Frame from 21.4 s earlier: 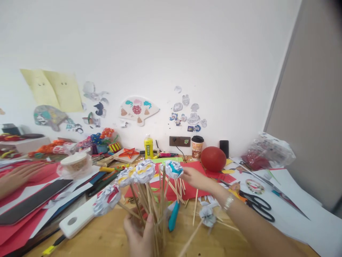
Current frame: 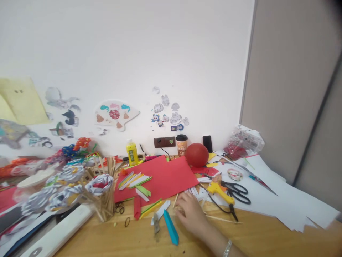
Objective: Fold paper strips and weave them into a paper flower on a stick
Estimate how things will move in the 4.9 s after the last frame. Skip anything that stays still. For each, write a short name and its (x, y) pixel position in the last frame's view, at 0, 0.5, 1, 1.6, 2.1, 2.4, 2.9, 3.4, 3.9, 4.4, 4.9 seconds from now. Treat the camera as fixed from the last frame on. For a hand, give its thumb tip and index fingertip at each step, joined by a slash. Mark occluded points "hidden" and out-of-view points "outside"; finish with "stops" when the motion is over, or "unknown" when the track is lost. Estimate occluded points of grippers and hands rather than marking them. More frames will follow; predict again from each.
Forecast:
teal folded paper strip: (171, 227) (172, 215) (169, 210) (166, 204) stops
white folded paper strip: (142, 195) (142, 195) (142, 195) (160, 178) (175, 195) (155, 182) (140, 183) (154, 186) (176, 192) (173, 194) (175, 202)
white folded paper strip: hidden hidden hidden hidden hidden (138, 181) (140, 178) (151, 183) (167, 191) (170, 203) (171, 212)
green folded paper strip: (140, 181) (140, 181) (146, 187) (155, 195) stops
right hand: (177, 211)/(175, 209) (176, 223)/(169, 214) (180, 218)/(170, 210) (173, 194)/(173, 190) (175, 192)/(177, 198) (173, 196)/(170, 198) (171, 204)/(166, 204) (171, 198)/(168, 197) (177, 193)/(181, 203) (174, 197)/(178, 207) (176, 197)/(176, 196)

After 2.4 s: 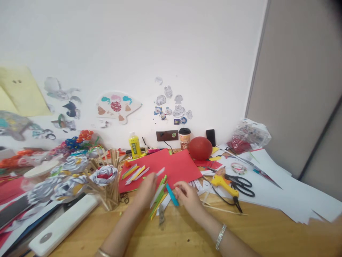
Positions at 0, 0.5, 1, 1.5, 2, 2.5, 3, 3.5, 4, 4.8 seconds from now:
white folded paper strip: (159, 174) (143, 175) (158, 178) (181, 184) (177, 186) (179, 194) (177, 199) (176, 193) (158, 179) (161, 180)
white folded paper strip: (142, 173) (143, 171) (154, 175) (172, 183) (175, 194) (176, 203) (173, 207) hidden hidden hidden
left hand: (156, 179)/(157, 183) (137, 179)/(138, 181) unknown
right hand: (177, 188)/(174, 189) (175, 195)/(170, 196) (175, 190)/(172, 189) (181, 185)/(185, 195) (178, 189)/(182, 198) (180, 189)/(180, 188) (181, 185)/(181, 190) (178, 187)/(178, 188) (185, 182)/(184, 180) (179, 186)/(178, 183)

